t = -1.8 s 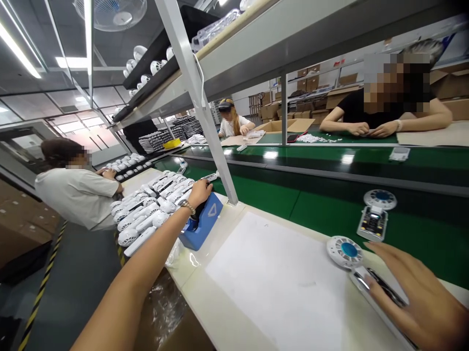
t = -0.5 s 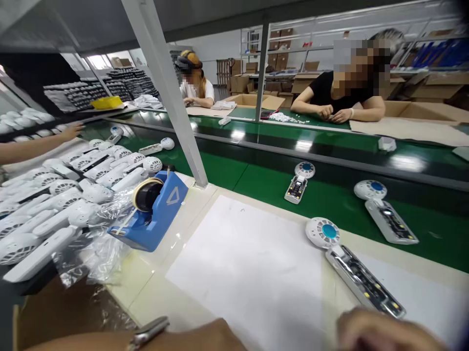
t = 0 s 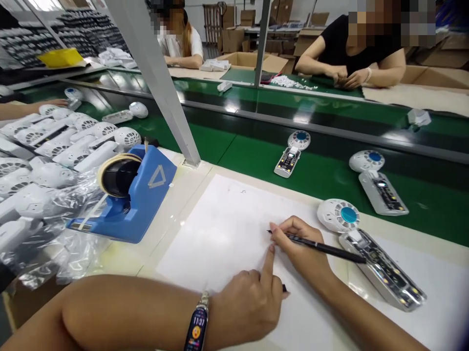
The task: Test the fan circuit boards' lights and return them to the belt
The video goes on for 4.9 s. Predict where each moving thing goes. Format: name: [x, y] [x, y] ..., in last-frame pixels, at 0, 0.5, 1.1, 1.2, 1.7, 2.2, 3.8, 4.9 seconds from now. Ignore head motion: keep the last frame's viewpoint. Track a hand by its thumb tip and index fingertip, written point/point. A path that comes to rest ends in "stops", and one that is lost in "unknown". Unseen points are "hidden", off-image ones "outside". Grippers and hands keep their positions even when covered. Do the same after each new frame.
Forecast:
black pen: [319, 247] [320, 237] [322, 238] [321, 240] [322, 239] [322, 239] [317, 239] hidden
left hand: [284, 295]/[270, 286] [283, 292]/[269, 290] [281, 291]/[268, 291] [281, 291]/[269, 291] [280, 292]/[269, 292] [283, 292]/[269, 290] [280, 260]/[277, 269] [47, 114]/[63, 132]
right hand: [271, 224]/[279, 236] [277, 228]/[288, 245] [277, 228]/[288, 243] [278, 228]/[289, 243] [278, 229]/[288, 244] [279, 229]/[290, 245] [283, 230]/[296, 249] unknown

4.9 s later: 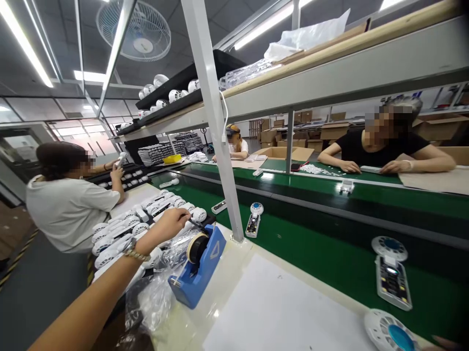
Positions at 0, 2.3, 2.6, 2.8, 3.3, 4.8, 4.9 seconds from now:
white handheld fan with exposed circuit board: [254, 219] [228, 264] stops
white handheld fan with exposed circuit board: [392, 272] [392, 272] [299, 227] [304, 230] [306, 249] [311, 250] [311, 250]
white handheld fan with exposed circuit board: [400, 273] [400, 273] [400, 273] [390, 268] [393, 260] [396, 253] [401, 252]
left hand: [192, 215]/[191, 221] [276, 258]/[270, 243] [303, 232]/[295, 229] [306, 232]/[300, 233] [309, 253]/[303, 242] [316, 262]/[309, 245] [317, 263]/[309, 245]

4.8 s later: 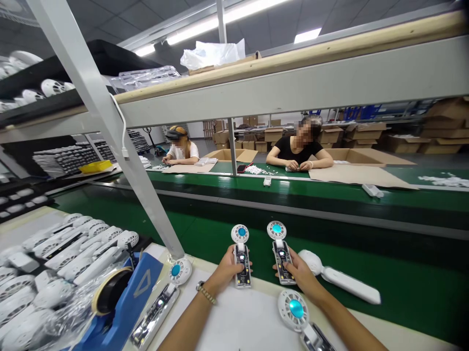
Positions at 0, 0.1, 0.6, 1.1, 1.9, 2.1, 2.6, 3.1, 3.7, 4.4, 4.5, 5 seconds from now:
white handheld fan with exposed circuit board: [161, 303] [161, 303] [161, 303] [161, 303] [168, 292] [169, 290] [183, 305] [214, 284] [215, 284] [214, 287] stops
white handheld fan with exposed circuit board: [241, 256] [242, 256] [242, 257] [242, 259] [137, 232] stops
white handheld fan with exposed circuit board: [281, 253] [282, 253] [280, 255] [291, 259] [212, 262] stops
white handheld fan with exposed circuit board: [339, 277] [339, 277] [339, 277] [339, 277] [339, 277] [261, 290] [309, 297] [329, 295] stops
left hand: [247, 266]/[243, 249] [247, 266]/[244, 250] [247, 267]/[243, 248] [247, 268]/[244, 248] [198, 263]/[195, 255] [168, 302]/[164, 289] [198, 303]/[201, 283] [220, 285]/[217, 268] [219, 284]/[216, 267] [222, 291]/[215, 268] stops
right hand: [282, 259]/[283, 244] [283, 259]/[283, 243] [281, 263]/[281, 246] [288, 262]/[286, 244] [286, 242]/[290, 246] [263, 274]/[264, 264] [290, 257]/[286, 251] [322, 279]/[318, 265] [323, 279]/[316, 268] [321, 282]/[320, 265] stops

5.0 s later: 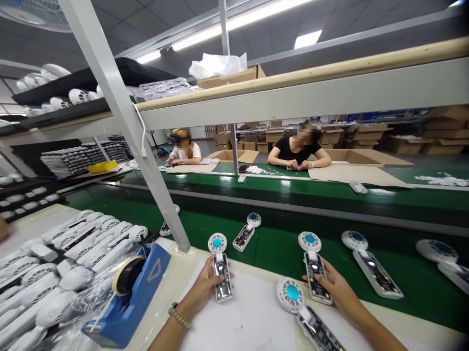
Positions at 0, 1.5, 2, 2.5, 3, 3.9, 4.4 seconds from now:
white handheld fan with exposed circuit board: [221, 268] [238, 244] stops
white handheld fan with exposed circuit board: [315, 267] [364, 261] [347, 269] stops
left hand: [226, 276]/[220, 256] [240, 294]/[240, 294] [242, 342]/[241, 330] [242, 337]/[243, 332] [237, 337]/[240, 330] [239, 335]/[241, 330] [241, 341]/[244, 319]
right hand: [315, 270]/[317, 257] [359, 256]/[363, 247] [323, 287]/[320, 267] [319, 304]/[313, 283] [321, 307]/[314, 288] unknown

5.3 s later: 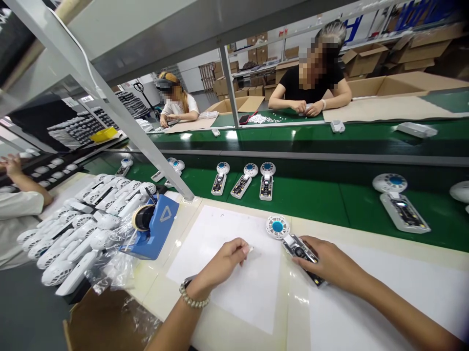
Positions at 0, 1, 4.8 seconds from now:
white handheld fan with exposed circuit board: [399, 203] [399, 203] [262, 217]
white handheld fan with exposed circuit board: [461, 193] [461, 193] [352, 242]
left hand: [250, 246]/[248, 255] [275, 224]/[268, 233] [274, 225]/[270, 212]
right hand: [296, 256]/[295, 245] [297, 266]/[292, 246] [317, 236]/[313, 218]

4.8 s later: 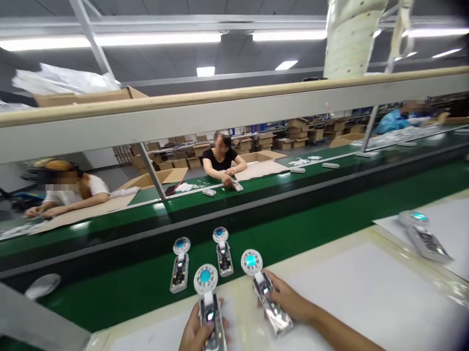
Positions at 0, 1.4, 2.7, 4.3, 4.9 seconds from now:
white handheld fan with exposed circuit board: [210, 305] [243, 294] [242, 294] [150, 275] [176, 293]
white handheld fan with exposed circuit board: [265, 291] [267, 282] [266, 285] [189, 284] [199, 270]
left hand: [223, 309]/[218, 291] [254, 306]/[242, 283] [247, 300]/[238, 279] [164, 274]/[163, 271] [190, 292]/[193, 277]
right hand: [263, 293]/[255, 273] [270, 293]/[264, 267] [270, 289]/[264, 267] [259, 267]/[257, 262] [194, 293]/[196, 262]

